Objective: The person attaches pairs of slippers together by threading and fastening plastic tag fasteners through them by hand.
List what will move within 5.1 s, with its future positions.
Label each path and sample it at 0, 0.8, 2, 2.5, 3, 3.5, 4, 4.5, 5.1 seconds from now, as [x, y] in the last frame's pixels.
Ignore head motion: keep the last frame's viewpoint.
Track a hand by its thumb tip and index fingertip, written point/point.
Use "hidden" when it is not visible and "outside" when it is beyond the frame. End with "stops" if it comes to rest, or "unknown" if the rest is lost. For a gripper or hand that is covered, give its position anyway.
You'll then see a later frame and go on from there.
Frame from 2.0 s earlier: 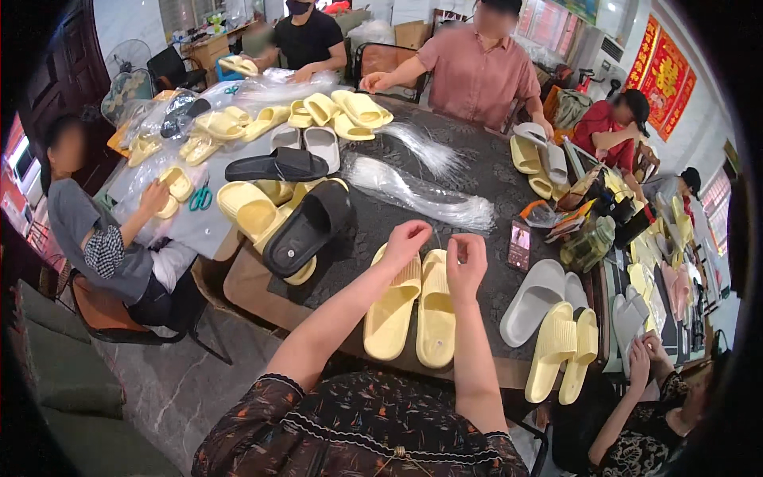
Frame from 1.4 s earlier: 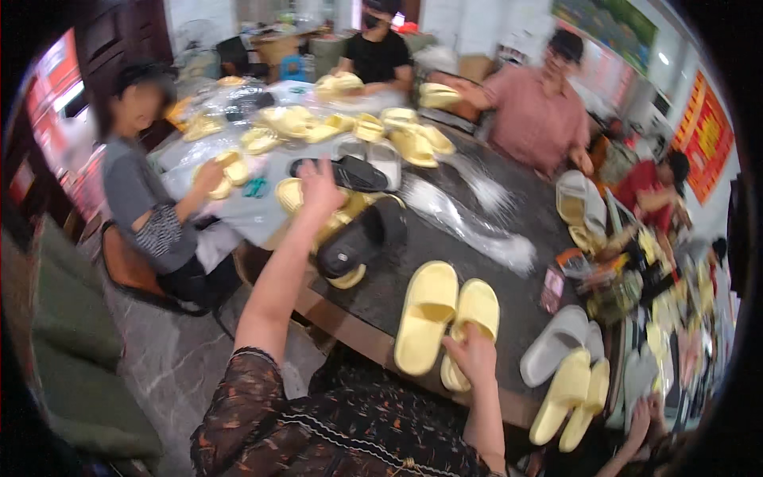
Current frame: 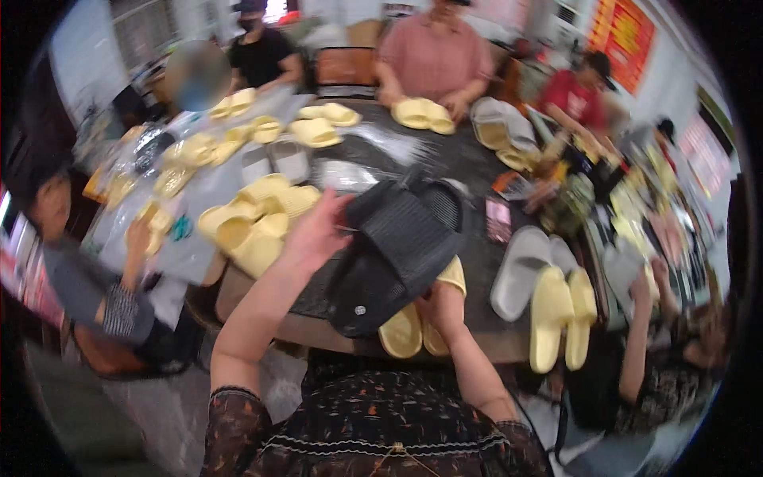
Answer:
fastened pair of yellow slippers: [420, 320] [579, 279] [572, 281] stops
black slipper: [376, 205] [384, 235] [380, 285] [376, 298] stops
black slipper: [397, 254] [413, 270] [427, 298] [429, 297] [423, 306] stops
clear plastic tag fastener: hidden [376, 264] hidden [416, 271] [423, 247] stops
left hand: [329, 185]/[358, 198] [381, 248]/[361, 229] [389, 308]/[397, 288] [408, 293]/[407, 287] [420, 245]/[419, 240] stops
right hand: [418, 299]/[430, 299] [569, 268]/[583, 265] [446, 287]/[448, 265] [445, 282]/[448, 257] [427, 252]/[426, 252] [430, 252]/[430, 252] stops

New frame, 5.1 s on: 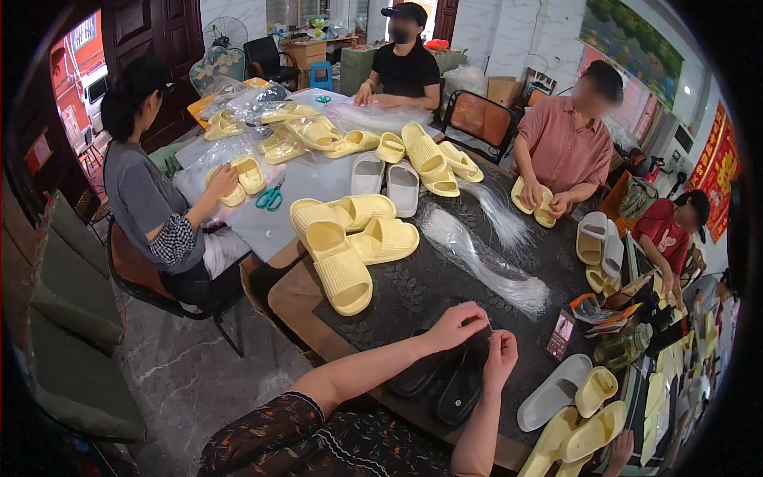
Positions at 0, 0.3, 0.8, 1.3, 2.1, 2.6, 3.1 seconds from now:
black slipper: [423, 363] [423, 363] [423, 363] [423, 363] [423, 363] [425, 363] [439, 362]
black slipper: [463, 382] [463, 382] [463, 382] [463, 382] [463, 382] [458, 385] [482, 364]
yellow slipper: [314, 223] [314, 223] [314, 223] [314, 223] [314, 223] [314, 223] [334, 226]
left hand: [482, 326]/[482, 323] [482, 324]/[483, 320] [483, 327]/[484, 324] [484, 329]/[485, 326] [481, 310]/[483, 309] [468, 306]/[466, 289] [371, 275]/[348, 255]
right hand: [495, 334]/[492, 335] [495, 333]/[493, 334] [495, 334]/[492, 335] [495, 333]/[492, 333] [488, 352]/[494, 348] [456, 350]/[473, 358] [467, 355]/[474, 369]

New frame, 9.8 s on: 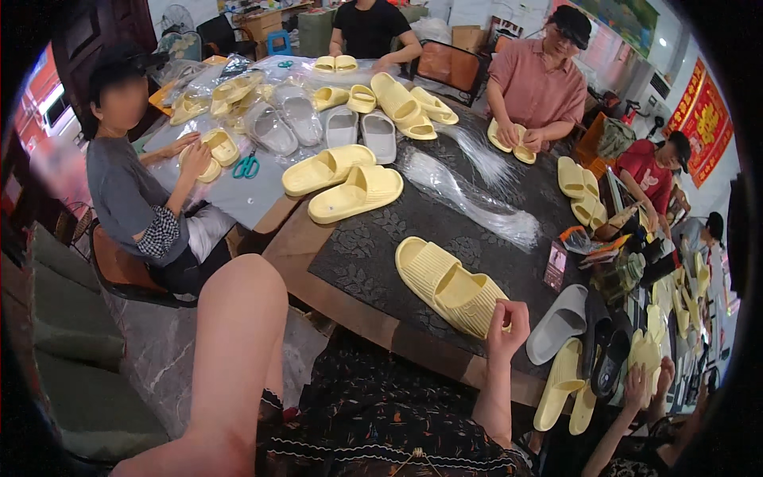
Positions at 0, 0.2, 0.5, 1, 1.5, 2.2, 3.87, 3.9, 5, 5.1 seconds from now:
yellow slipper: [472, 304] [472, 304] [472, 304] [476, 300] [479, 306] [479, 306] [493, 316] [494, 314] [473, 303] [473, 303]
yellow slipper: [429, 270] [429, 270] [429, 270] [444, 274] [443, 277] [442, 267] [441, 303] [442, 303] [429, 294] [435, 295]
right hand: [500, 305]/[501, 306] [503, 306]/[502, 307] [497, 310]/[498, 309] [475, 301]/[495, 291] [524, 267]/[460, 243] [494, 339]/[508, 272] [519, 304]/[522, 286] [521, 305]/[523, 287] [530, 258]/[531, 253] [539, 253]/[541, 250]

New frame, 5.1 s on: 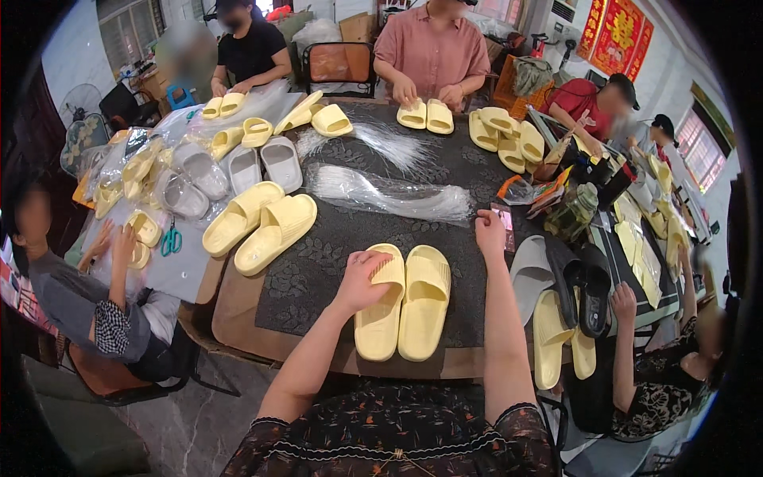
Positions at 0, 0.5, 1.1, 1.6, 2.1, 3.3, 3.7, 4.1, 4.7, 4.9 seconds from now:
clear plastic tag fastener: [470, 216] [464, 214] [467, 208] [506, 206] hidden [394, 279] [385, 296] [392, 308] [391, 319] [391, 317]
right hand: [474, 217]/[475, 213] [465, 213]/[469, 213] [472, 206]/[474, 208] [546, 207]/[538, 199] [615, 242]/[609, 231] [400, 280]/[395, 285] [397, 304]/[392, 308] [401, 329]/[405, 331] [406, 342]/[411, 344] [400, 339]/[406, 340]

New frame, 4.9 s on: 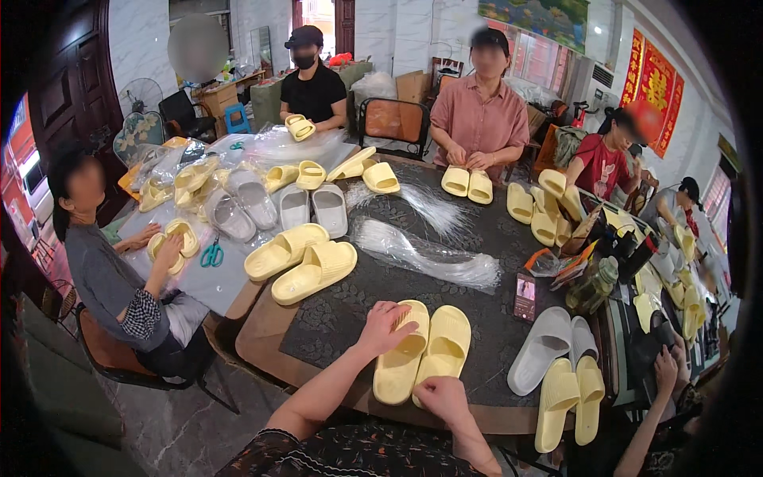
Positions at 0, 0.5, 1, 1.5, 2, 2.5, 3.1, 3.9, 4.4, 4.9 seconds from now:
clear plastic tag fastener: [412, 367] [411, 332] [404, 333] [420, 333] [437, 332] [451, 335] [456, 344] [445, 296] stops
left hand: [415, 328]/[408, 310] [416, 313]/[407, 315] [392, 302]/[390, 303] [383, 283]/[382, 283] [421, 283]/[427, 283] [459, 318]/[459, 318] [461, 328]/[464, 328] [442, 293]/[447, 290] [437, 291]/[445, 285] [431, 292]/[433, 288]
right hand: [417, 388]/[422, 391] [406, 347]/[410, 354] [417, 352]/[418, 357] [485, 368]/[484, 368] [451, 362]/[449, 366] [445, 344]/[442, 346] [455, 356]/[451, 354] [447, 304]/[450, 299] stops

